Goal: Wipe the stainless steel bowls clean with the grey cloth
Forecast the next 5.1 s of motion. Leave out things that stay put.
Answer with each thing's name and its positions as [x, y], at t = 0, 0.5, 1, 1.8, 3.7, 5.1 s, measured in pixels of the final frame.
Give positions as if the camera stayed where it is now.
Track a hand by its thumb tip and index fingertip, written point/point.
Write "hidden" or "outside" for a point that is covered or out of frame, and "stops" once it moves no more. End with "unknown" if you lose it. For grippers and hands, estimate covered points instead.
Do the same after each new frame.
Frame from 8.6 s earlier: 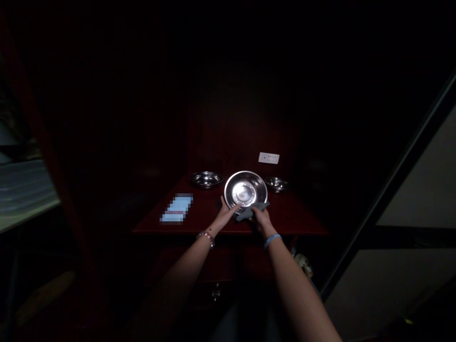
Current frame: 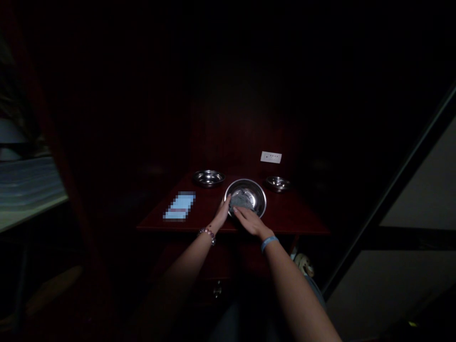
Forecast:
grey cloth: [241, 203] [244, 199] [255, 198] [237, 209] [261, 190] [267, 195]
right hand: [233, 210]/[230, 207] [239, 207]/[236, 200] [248, 209]/[250, 197] [228, 218]/[238, 219] [257, 189]/[249, 189] [264, 197]/[270, 196]

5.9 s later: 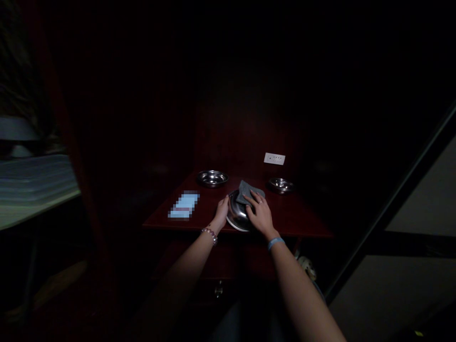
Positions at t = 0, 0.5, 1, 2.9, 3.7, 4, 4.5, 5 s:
grey cloth: [249, 193] [241, 199] [246, 201] [239, 200] [254, 199] [257, 200] [250, 206] [241, 207]
right hand: [248, 204]/[244, 196] [235, 208]/[231, 201] [238, 205]/[235, 195] [234, 209]/[228, 200] [259, 200]/[261, 193] [256, 204]/[261, 195] [236, 212]/[242, 198] [226, 222]/[227, 205]

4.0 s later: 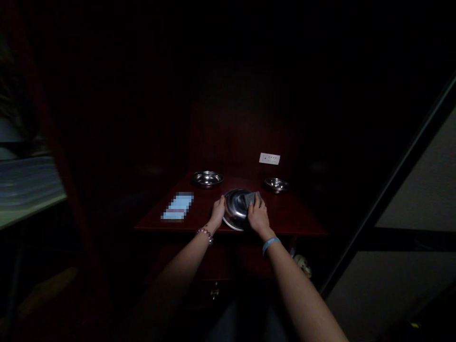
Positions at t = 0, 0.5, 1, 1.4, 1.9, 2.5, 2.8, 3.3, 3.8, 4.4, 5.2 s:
grey cloth: [252, 199] [245, 206] [235, 208] [247, 215] [257, 202] [249, 193] [245, 195] [231, 203] [235, 212] [253, 203] [235, 201]
right hand: [251, 204]/[256, 195] [231, 212]/[236, 198] [220, 223]/[222, 205] [236, 218]/[247, 205] [258, 200]/[258, 198] [252, 193]/[251, 189] [239, 197]/[237, 190] [222, 216]/[218, 204] [232, 233]/[224, 213] [250, 204]/[256, 196] [228, 209]/[225, 196]

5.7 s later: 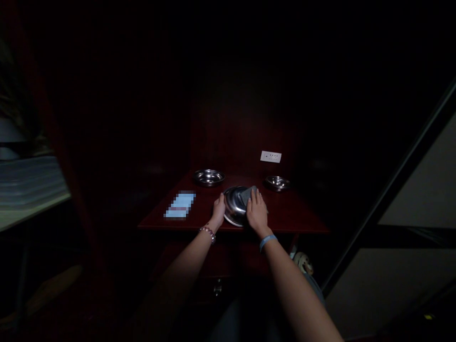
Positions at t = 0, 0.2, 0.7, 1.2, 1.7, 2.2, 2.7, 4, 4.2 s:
large stainless steel bowl: [240, 205] [242, 205] [241, 204] [236, 198] [237, 197] [237, 196] [241, 196] [240, 194] [239, 198]
grey cloth: [250, 197] [237, 199] [254, 193] [257, 204] [249, 209] [257, 201] [260, 200] [252, 201] [256, 202]
left hand: [225, 192]/[229, 197] [223, 192]/[229, 196] [225, 191]/[230, 195] [215, 190]/[223, 194] [215, 193]/[223, 194] [217, 192]/[223, 194] [219, 189]/[230, 190] [224, 193]/[225, 194] [222, 193]/[224, 196]
right hand: [249, 201]/[251, 191] [231, 207]/[229, 194] [256, 193]/[257, 184] [259, 193]/[251, 198] [256, 200]/[246, 199] [259, 193]/[252, 194] [265, 194]/[255, 192] [259, 193]/[252, 193] [260, 192]/[254, 193]

